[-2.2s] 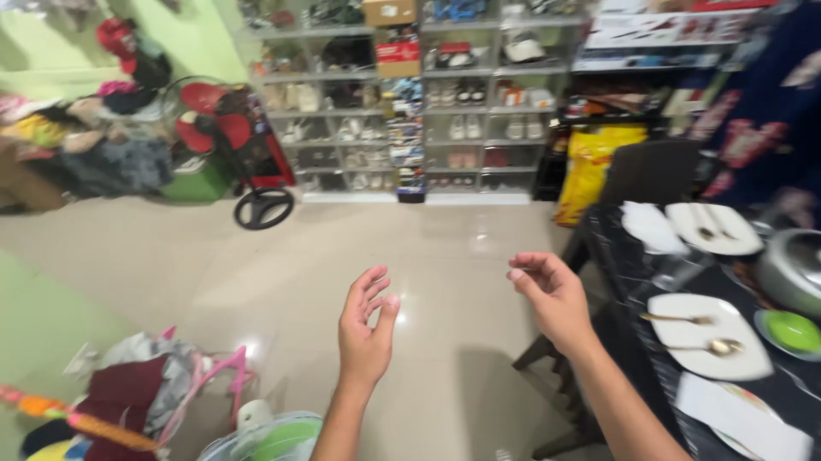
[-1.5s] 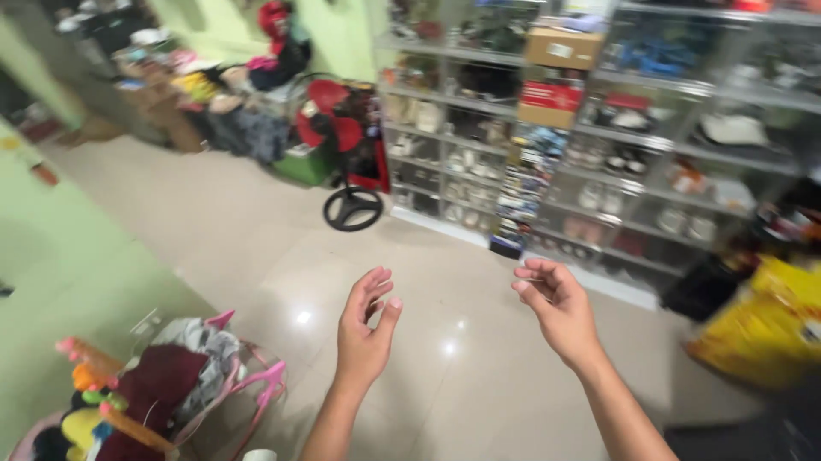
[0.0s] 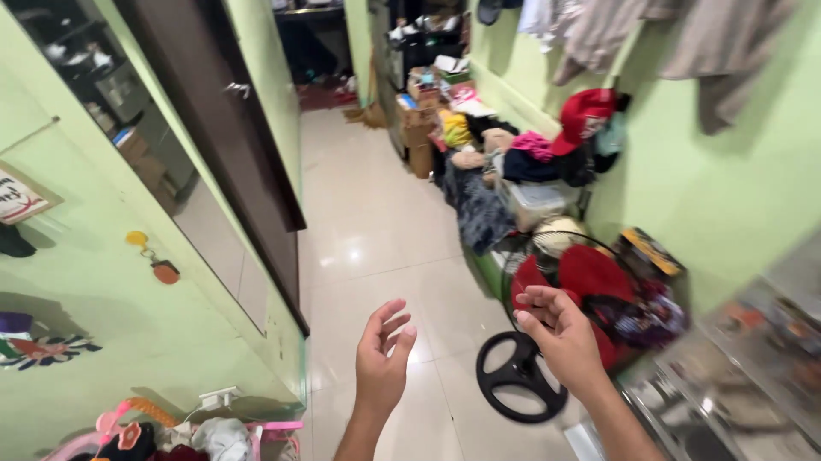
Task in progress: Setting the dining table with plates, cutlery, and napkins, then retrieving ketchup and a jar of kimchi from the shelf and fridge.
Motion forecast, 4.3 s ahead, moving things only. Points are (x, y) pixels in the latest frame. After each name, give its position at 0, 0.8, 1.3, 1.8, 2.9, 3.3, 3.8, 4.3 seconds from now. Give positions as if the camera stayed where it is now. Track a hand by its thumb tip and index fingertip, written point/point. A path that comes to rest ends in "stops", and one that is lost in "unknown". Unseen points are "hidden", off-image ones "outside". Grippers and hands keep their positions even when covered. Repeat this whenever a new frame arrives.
left hand: (411, 328)/(400, 302) (365, 143)/(361, 136) (343, 81)/(338, 75) (328, 57)/(325, 53) (328, 18)/(325, 16) outside outside outside
right hand: (523, 315)/(526, 294) (421, 142)/(425, 133) (394, 82)/(396, 75) (369, 56)/(372, 51) (357, 19)/(359, 15) (357, 4)/(360, 1) (385, 1)/outside (400, 2)/(408, 1)

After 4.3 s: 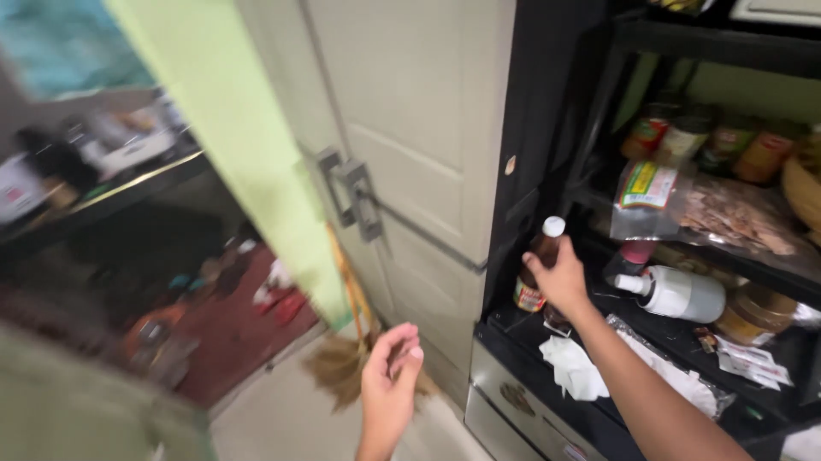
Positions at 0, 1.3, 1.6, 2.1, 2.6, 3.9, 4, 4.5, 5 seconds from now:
banana ketchup bottle with white cap: (539, 269) outside hidden hidden hidden hidden hidden hidden hidden
left hand: (415, 351)/(411, 330) outside outside unknown
right hand: (526, 255)/(550, 241) outside unknown

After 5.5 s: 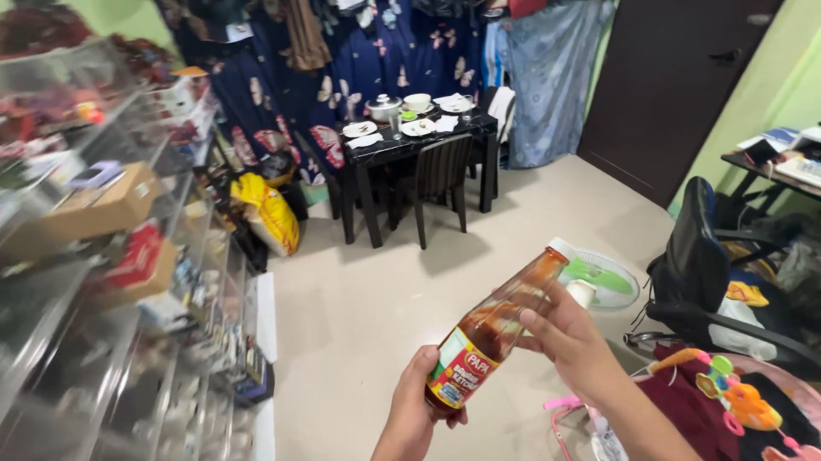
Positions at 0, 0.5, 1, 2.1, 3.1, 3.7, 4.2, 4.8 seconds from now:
banana ketchup bottle with white cap: (494, 333) (469, 216) (439, 156) (435, 86) (434, 87) (438, 95) stops
left hand: (429, 348)/(454, 361) (427, 213)/(439, 225) (408, 152)/(422, 158) (413, 83)/(419, 89) (415, 106)/(417, 108) (405, 123)/(404, 125) stops
right hand: (525, 311)/(515, 279) (485, 185)/(482, 176) (446, 123)/(444, 117) (436, 62)/(437, 61) (430, 76)/(432, 73) (435, 86)/(436, 82) stops

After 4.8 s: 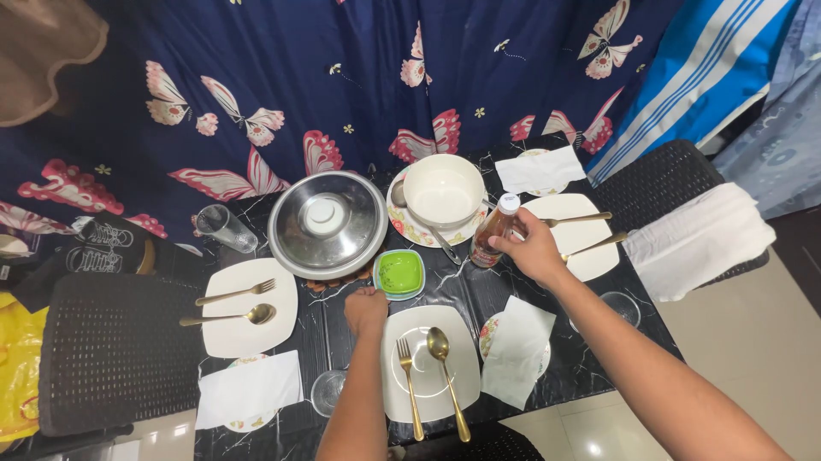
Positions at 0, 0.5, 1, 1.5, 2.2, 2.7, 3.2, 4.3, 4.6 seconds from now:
banana ketchup bottle with white cap: (494, 233) (495, 240) (495, 240) (495, 240) (503, 248) (509, 247) (516, 255) hidden hidden
left hand: (378, 291)/(375, 291) (393, 305)/(384, 297) outside/(272, 445) outside (460, 294)/(457, 282) (514, 237)/(502, 213) (481, 321)/(471, 299) unknown
right hand: (491, 242)/(500, 212) (496, 272)/(522, 239) (440, 388)/(445, 343) (469, 361)/(477, 333) (490, 269)/(514, 243) (527, 264)/(525, 263) outside outside outside

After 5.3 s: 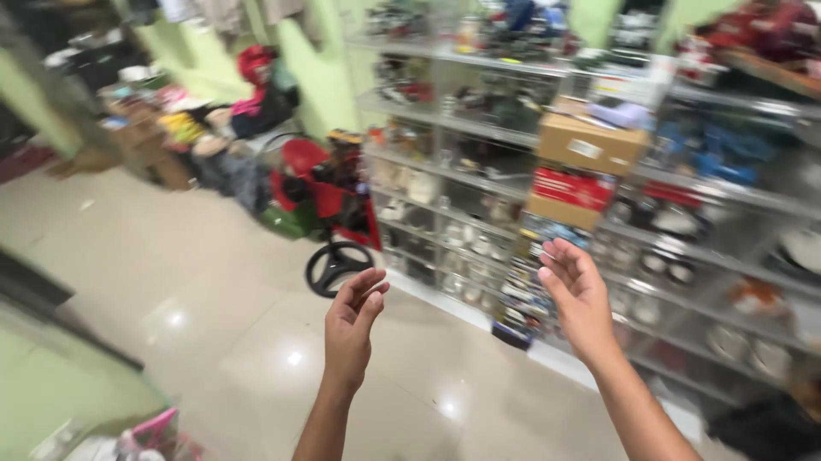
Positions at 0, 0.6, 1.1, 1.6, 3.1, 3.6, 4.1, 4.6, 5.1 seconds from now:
left hand: (377, 296)/(377, 272) (206, 207)/(206, 193) (144, 168)/(139, 162) (46, 150)/(37, 147) outside outside outside outside outside
right hand: (545, 273)/(555, 244) (337, 178)/(341, 155) (251, 140)/(251, 124) (145, 113)/(140, 100) (29, 68)/(28, 59) (16, 57)/(18, 48) outside outside outside/(6, 44)

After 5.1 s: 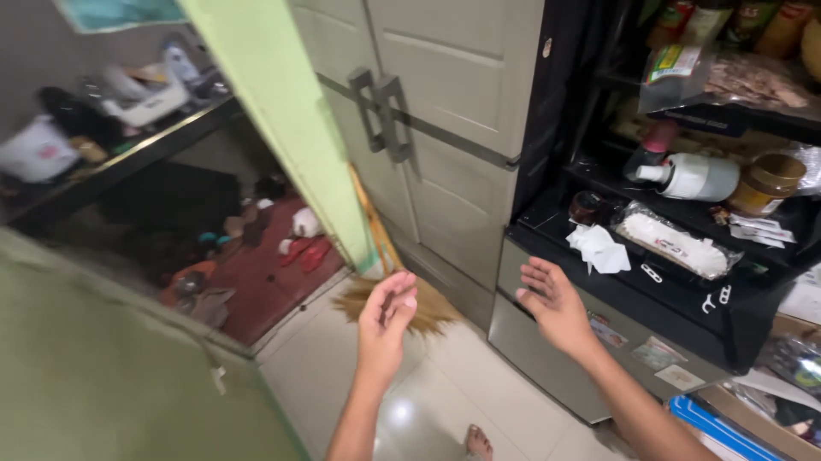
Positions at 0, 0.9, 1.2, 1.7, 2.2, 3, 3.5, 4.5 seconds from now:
lower door of small gray fridge: (541, 360) (541, 360) (541, 360) (541, 360) (550, 356) (507, 375) (507, 398) (507, 398)
left hand: (408, 300)/(403, 275) (481, 265)/(489, 260) (489, 284)/(495, 279) (496, 302)/(497, 284) (497, 297)/(506, 283) (489, 352)/(493, 355) (497, 339)/(503, 342) (507, 363)/(514, 363)
right hand: (520, 294)/(530, 261) (521, 308)/(540, 302) (524, 318)/(535, 311) (506, 321)/(516, 313) (508, 312)/(520, 306) (477, 351)/(483, 348) (468, 374)/(482, 367) (510, 412)/(527, 416)

